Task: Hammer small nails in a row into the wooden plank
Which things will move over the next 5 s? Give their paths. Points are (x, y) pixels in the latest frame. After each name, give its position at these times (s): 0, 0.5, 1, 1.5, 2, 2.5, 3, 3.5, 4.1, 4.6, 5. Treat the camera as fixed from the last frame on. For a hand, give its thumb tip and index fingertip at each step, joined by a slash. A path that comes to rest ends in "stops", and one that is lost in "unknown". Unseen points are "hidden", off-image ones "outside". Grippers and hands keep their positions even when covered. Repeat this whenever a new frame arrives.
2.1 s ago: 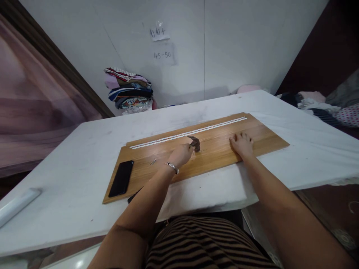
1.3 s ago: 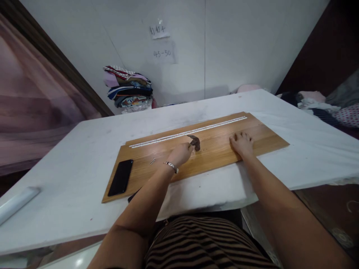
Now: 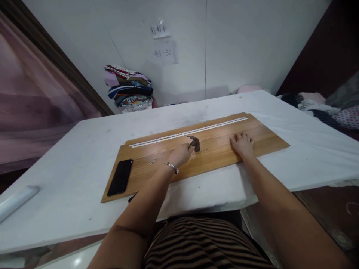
claw hammer with yellow and black handle: (194, 143) (194, 143) (195, 143) (189, 137) (202, 132) (201, 142) (208, 140) (205, 143) stops
left hand: (193, 147)/(190, 153) (193, 147)/(191, 153) (193, 148)/(191, 153) (189, 136)/(192, 141) (204, 130)/(206, 136) unknown
right hand: (233, 138)/(235, 138) (233, 138)/(235, 138) (233, 138)/(235, 138) (237, 134)/(235, 134) (195, 138)/(197, 137) (207, 148)/(205, 148) (212, 147)/(212, 150) (209, 150)/(208, 150) stops

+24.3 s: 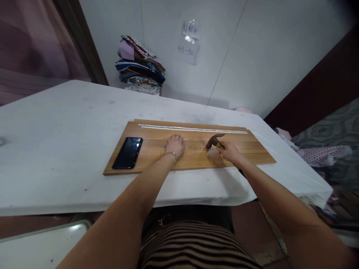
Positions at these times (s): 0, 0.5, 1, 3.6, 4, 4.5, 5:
claw hammer with yellow and black handle: (215, 141) (215, 141) (215, 141) hidden (204, 141) stops
right hand: (218, 149)/(216, 148) (218, 149)/(216, 149) (218, 149)/(215, 148) (232, 143)/(232, 144) stops

